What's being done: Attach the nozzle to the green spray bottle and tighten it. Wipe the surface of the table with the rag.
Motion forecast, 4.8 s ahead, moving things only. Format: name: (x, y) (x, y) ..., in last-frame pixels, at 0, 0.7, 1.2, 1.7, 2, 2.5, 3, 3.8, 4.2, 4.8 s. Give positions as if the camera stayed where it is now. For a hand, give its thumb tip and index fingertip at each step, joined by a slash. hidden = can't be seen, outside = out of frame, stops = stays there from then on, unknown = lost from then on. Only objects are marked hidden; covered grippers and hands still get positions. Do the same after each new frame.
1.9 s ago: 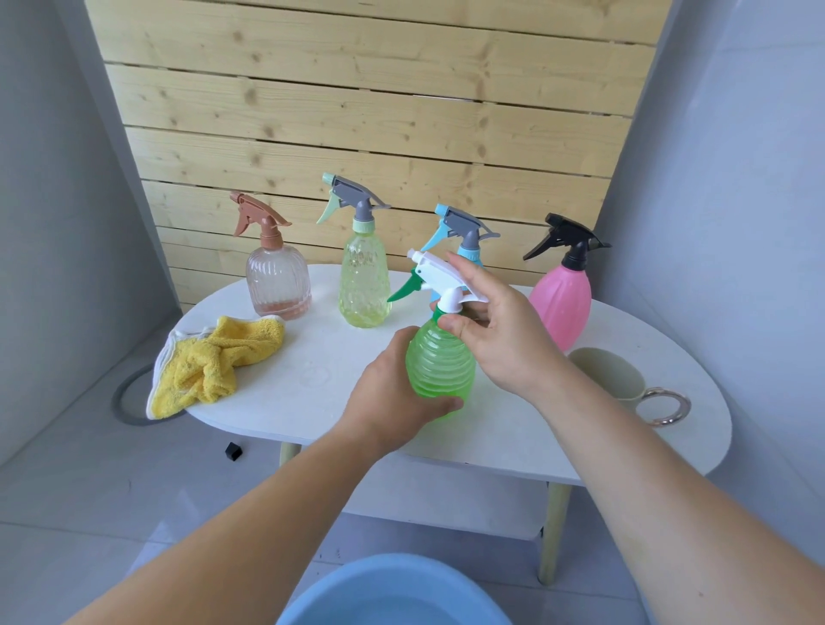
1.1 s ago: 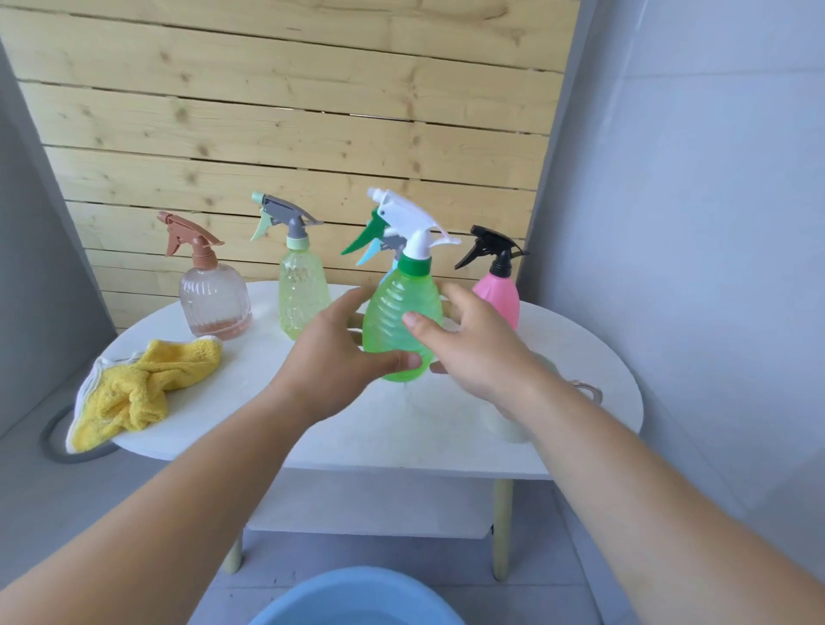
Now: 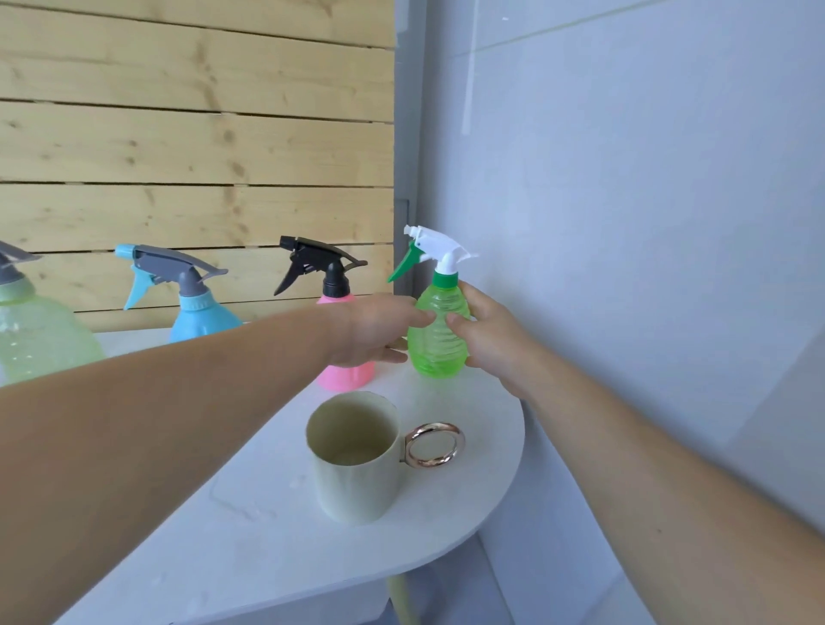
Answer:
yellow and grey rag: outside outside outside outside outside (150, 464) (149, 426) (212, 440) (62, 436) (109, 469)
left hand: (433, 315)/(446, 321) (434, 329)/(418, 331) (247, 366)/(259, 376) outside outside (39, 585)/(63, 500) (59, 457)/(24, 494) (122, 513)/(147, 459) outside outside/(31, 489)
right hand: (444, 315)/(428, 293) (449, 320)/(469, 289) (392, 382)/(390, 399) (161, 543)/(190, 547) (213, 572)/(246, 519) (215, 559)/(240, 502) (213, 556)/(239, 496) (199, 554)/(226, 508) (175, 527)/(213, 478) (195, 523)/(215, 482)

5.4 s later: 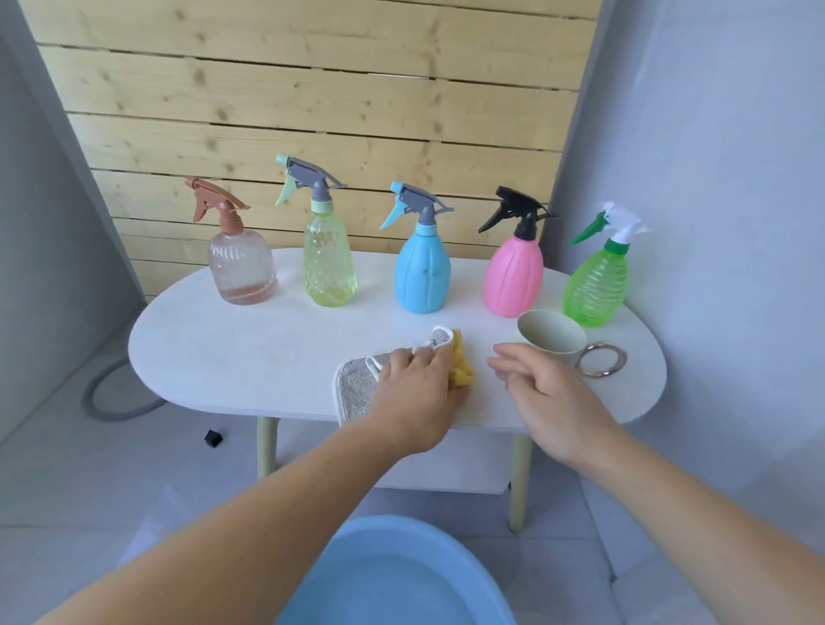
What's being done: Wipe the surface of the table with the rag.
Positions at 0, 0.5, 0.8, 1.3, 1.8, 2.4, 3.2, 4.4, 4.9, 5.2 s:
yellow and grey rag: (406, 371) (433, 374) (449, 366) (452, 355) (534, 364) (471, 350) (495, 342) (424, 339) (430, 382) (430, 382)
cream mug with metal ring handle: (550, 341) (550, 341) (545, 353) (596, 332) (621, 307) (619, 314) (623, 304) (558, 359) stops
left hand: (464, 385)/(452, 347) (469, 387)/(458, 347) (492, 381)/(482, 340) (487, 362)/(467, 340) (595, 380)/(595, 362) (495, 363)/(483, 357) (559, 346)/(551, 341) (448, 361)/(437, 350) (511, 284)/(485, 258) (523, 291)/(490, 264)
right hand: (512, 375)/(487, 347) (612, 337)/(599, 318) (601, 347)/(591, 356) (653, 329)/(640, 344) (682, 318)/(668, 332) (683, 323)/(667, 336) (691, 320)/(669, 331) (621, 347)/(609, 359) (560, 248)/(552, 260) (535, 265)/(528, 270)

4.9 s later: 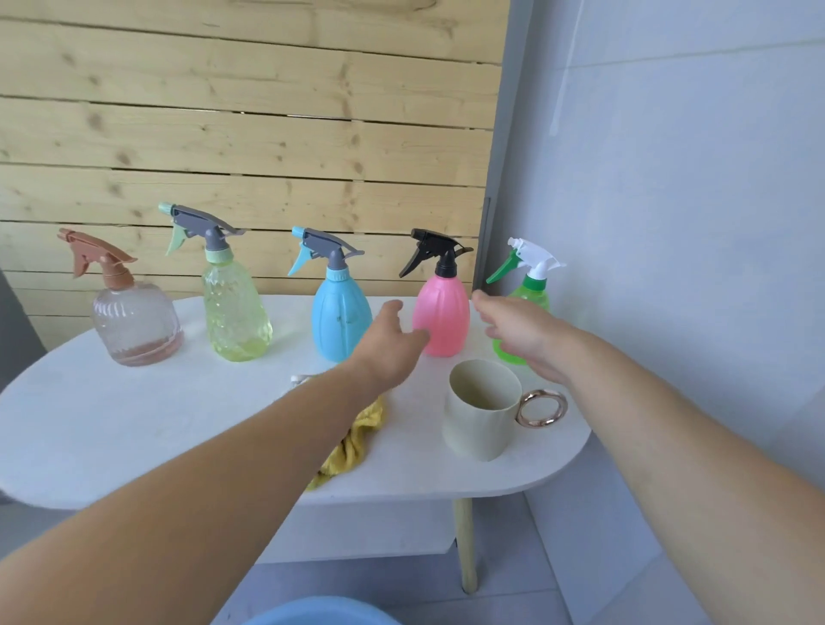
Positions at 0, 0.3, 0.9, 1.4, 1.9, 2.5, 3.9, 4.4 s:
yellow and grey rag: (348, 438) (348, 438) (348, 438) (344, 428) (220, 418) (134, 401) (112, 452) (120, 446)
left hand: (425, 329)/(402, 300) (445, 332)/(413, 304) (447, 335)/(432, 318) (379, 406)/(372, 381) (202, 449)/(209, 405) (118, 421)/(104, 404) (76, 389)/(82, 378) (44, 416)/(51, 441)
right hand: (470, 289)/(470, 299) (453, 305)/(451, 310) (464, 313)/(461, 324) (401, 339)/(383, 337) (226, 454)/(219, 411) (130, 449)/(133, 395) (63, 433)/(92, 405) (71, 421)/(70, 419)

